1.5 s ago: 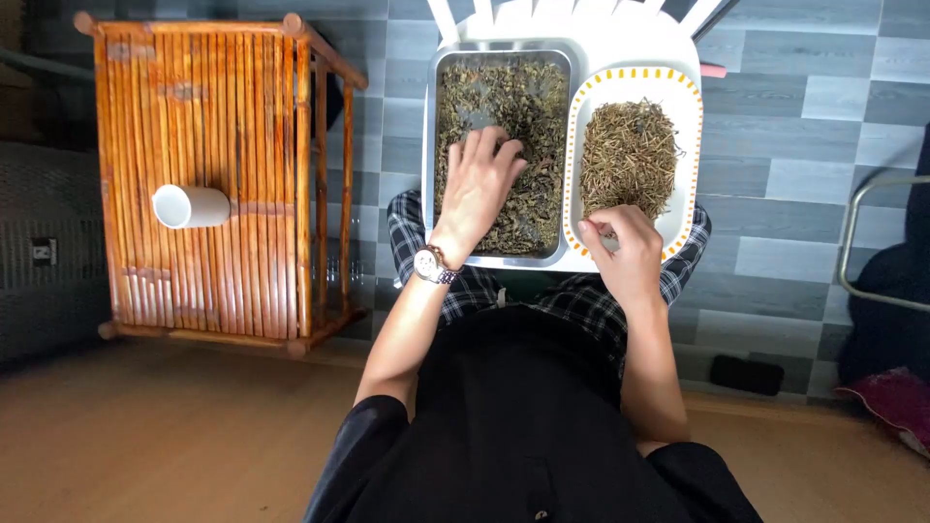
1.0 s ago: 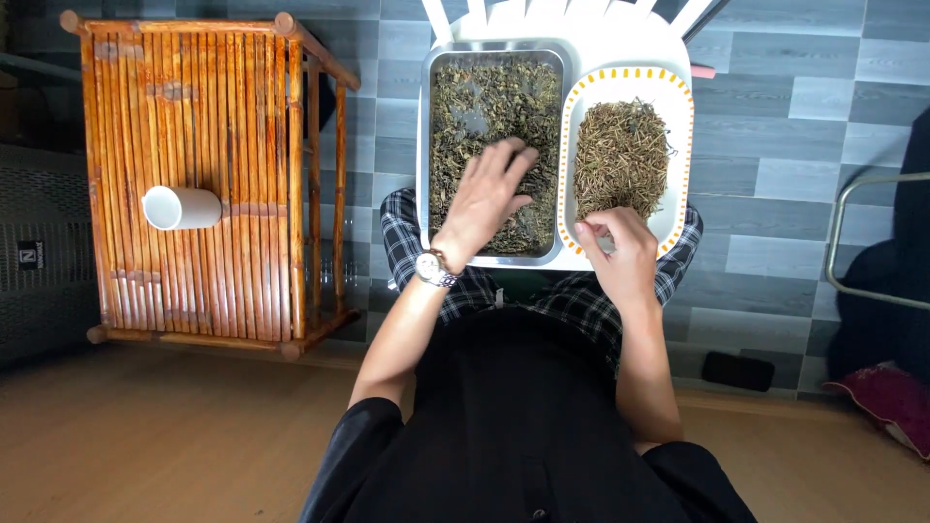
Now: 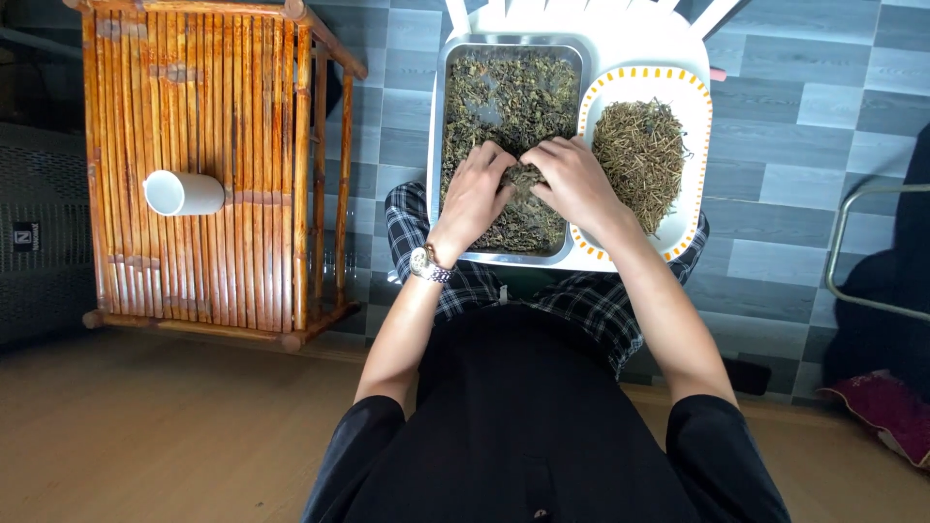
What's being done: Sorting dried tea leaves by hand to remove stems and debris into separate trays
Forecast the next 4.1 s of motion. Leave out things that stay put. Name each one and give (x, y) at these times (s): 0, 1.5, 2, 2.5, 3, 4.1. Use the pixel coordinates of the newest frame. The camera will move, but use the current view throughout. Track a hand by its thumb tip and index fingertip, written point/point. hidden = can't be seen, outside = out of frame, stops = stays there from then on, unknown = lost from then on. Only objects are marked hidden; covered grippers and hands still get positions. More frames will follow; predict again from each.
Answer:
left hand: (510, 192)/(513, 170) (507, 213)/(505, 199) (506, 209)/(504, 204) (516, 201)/(511, 208) (516, 208)/(523, 207) (623, 227)/(622, 227)
right hand: (535, 190)/(528, 167) (529, 208)/(534, 199) (528, 205)/(532, 201) (527, 204)/(535, 204) (532, 206)/(533, 205) (634, 213)/(637, 210)

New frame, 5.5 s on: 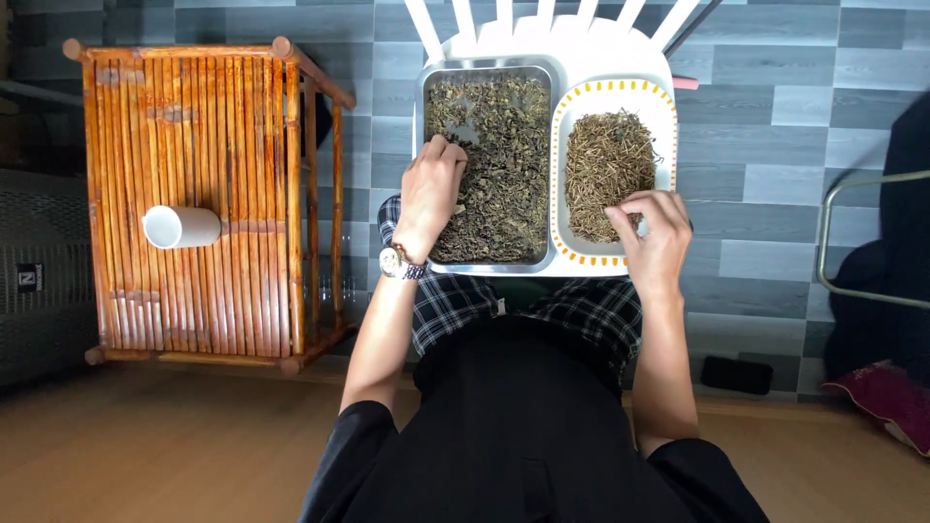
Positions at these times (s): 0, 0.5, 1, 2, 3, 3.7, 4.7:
left hand: (462, 165)/(462, 164) (475, 159)/(474, 153) (483, 194)/(476, 176) (489, 181)/(481, 184) (580, 222)/(575, 223) (606, 232)/(596, 234) (490, 204)/(482, 198)
right hand: (610, 207)/(619, 209) (602, 212)/(610, 220) (597, 214)/(604, 220) (592, 214)/(598, 218) (588, 217)/(587, 214) (619, 217)/(621, 215) (605, 217)/(609, 213)

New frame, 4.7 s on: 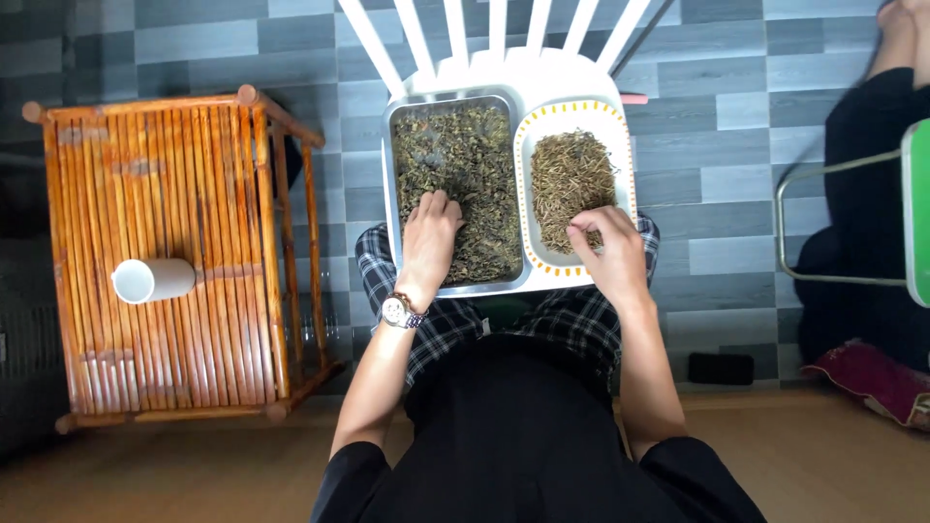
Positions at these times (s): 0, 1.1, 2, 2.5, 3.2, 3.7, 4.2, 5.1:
left hand: (462, 228)/(453, 223) (463, 227)/(464, 228) (507, 249)/(507, 247) (453, 227)/(453, 222) (477, 230)/(471, 222) (479, 227)/(472, 223) (477, 228)/(470, 228) (480, 222)/(478, 221)
right hand: (571, 230)/(574, 226) (558, 232)/(558, 227) (513, 242)/(513, 242) (586, 217)/(585, 211) (572, 222)/(571, 220) (566, 225)/(565, 221) (560, 227)/(558, 222) (558, 227)/(557, 226)

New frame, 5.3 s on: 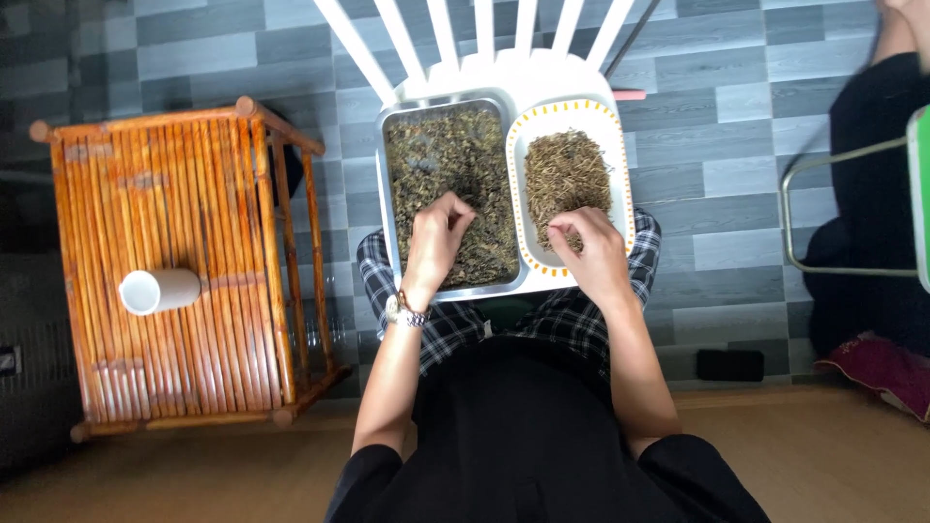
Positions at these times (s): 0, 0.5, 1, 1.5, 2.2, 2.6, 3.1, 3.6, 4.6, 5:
dried tea sprig: (475, 215) (465, 203) (476, 208) (548, 195) hidden hidden hidden hidden hidden hidden
left hand: (477, 216)/(473, 218) (459, 206)/(462, 206) (465, 209)/(467, 212) (457, 205)/(459, 200) (483, 220)/(482, 215) (483, 222)/(479, 219) (483, 223)/(479, 219) (499, 246)/(495, 243) (479, 290)/(471, 288) (472, 295)/(465, 292)
right hand: (550, 230)/(551, 228) (550, 227)/(548, 226) (481, 212)/(482, 203) (553, 192)/(552, 194) (570, 211)/(578, 209) (566, 211)/(573, 211) (529, 225)/(531, 222) (497, 240)/(500, 238) (437, 219)/(434, 211) (430, 247)/(420, 238)

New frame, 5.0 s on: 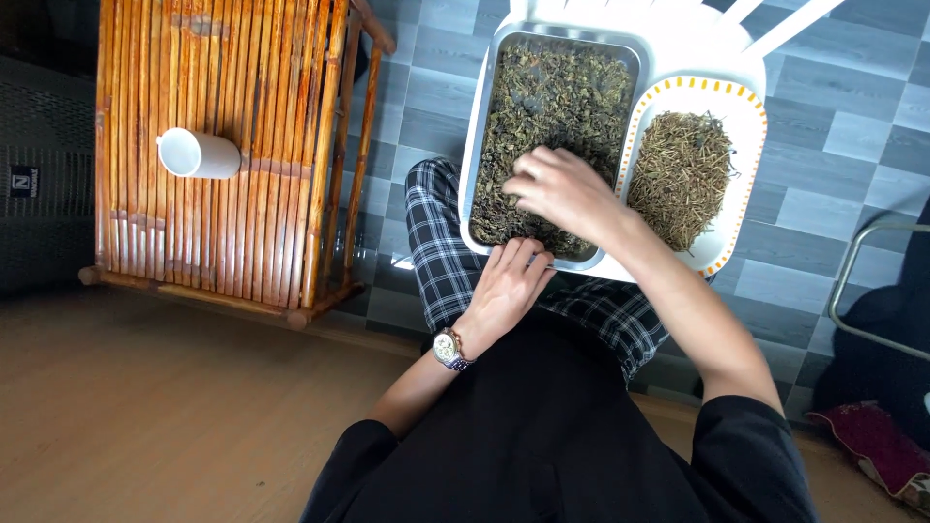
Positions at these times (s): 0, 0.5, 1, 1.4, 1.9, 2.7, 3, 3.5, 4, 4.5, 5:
left hand: (554, 269)/(547, 264) (531, 247)/(503, 207) (538, 243)/(499, 195) (545, 243)/(507, 195) (542, 246)/(508, 196) (547, 246)/(514, 200) (541, 251)/(517, 202) (508, 171)/(506, 156) (510, 162)/(513, 155) (508, 155)/(514, 151) (528, 151)/(527, 151)
right hand: (519, 203)/(512, 190) (549, 210)/(555, 198) (572, 209)/(571, 198) (573, 203)/(568, 197) (574, 210)/(576, 204) (657, 208)/(665, 201) (651, 209)/(656, 201) (588, 218)/(592, 216) (577, 219)/(579, 218) (665, 211)/(666, 207) (676, 215)/(682, 211)

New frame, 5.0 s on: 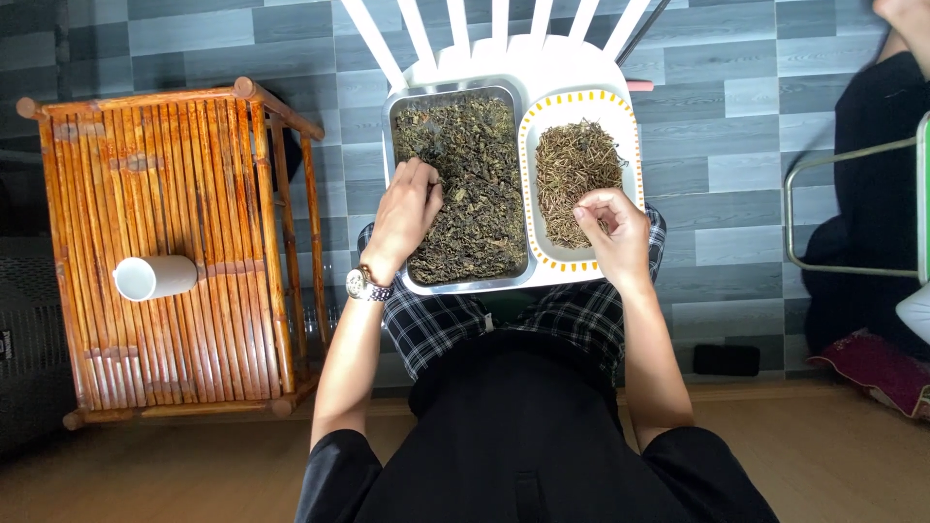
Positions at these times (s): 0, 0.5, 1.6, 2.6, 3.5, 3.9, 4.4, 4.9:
dried tea sprig: (437, 180) (441, 179) (462, 193) (497, 224) hidden hidden hidden hidden
left hand: (437, 190)/(436, 190) (441, 185)/(443, 186) (458, 197)/(461, 196) (494, 232)/(496, 228) (451, 200)/(444, 193) (450, 200)/(444, 199) (434, 189)/(432, 192) (431, 196)/(432, 193)
right hand: (578, 210)/(580, 205) (577, 205)/(571, 201) (585, 196)/(585, 191) (501, 222)/(503, 220) (578, 215)/(575, 213) (574, 218)/(572, 218) (576, 228)/(577, 229) (572, 232)/(571, 233)

